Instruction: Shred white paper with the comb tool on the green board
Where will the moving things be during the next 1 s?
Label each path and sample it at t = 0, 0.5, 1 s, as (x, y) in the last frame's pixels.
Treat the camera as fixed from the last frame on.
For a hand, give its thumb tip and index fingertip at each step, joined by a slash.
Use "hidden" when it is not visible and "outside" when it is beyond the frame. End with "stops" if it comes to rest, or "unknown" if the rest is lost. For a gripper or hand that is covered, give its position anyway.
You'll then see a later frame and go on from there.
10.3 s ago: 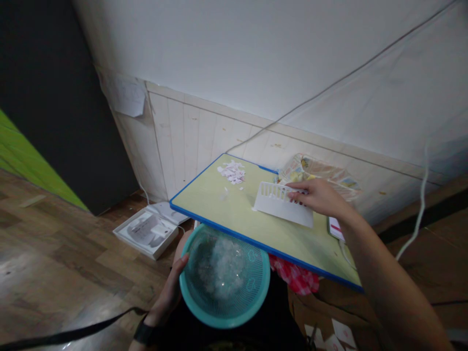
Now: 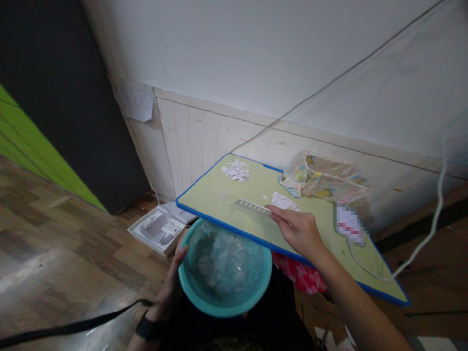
white plastic comb tool: (255, 211) (249, 218) (250, 220)
right hand: (276, 217)/(263, 210) (270, 223)/(255, 217) (272, 224)/(259, 217)

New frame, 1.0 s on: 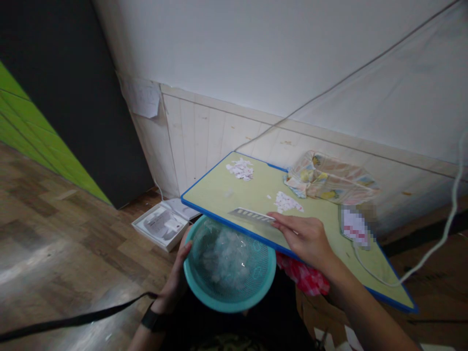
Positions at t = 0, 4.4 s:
white plastic comb tool: (255, 218) (257, 197)
right hand: (278, 223)/(265, 216) (272, 200)/(264, 194)

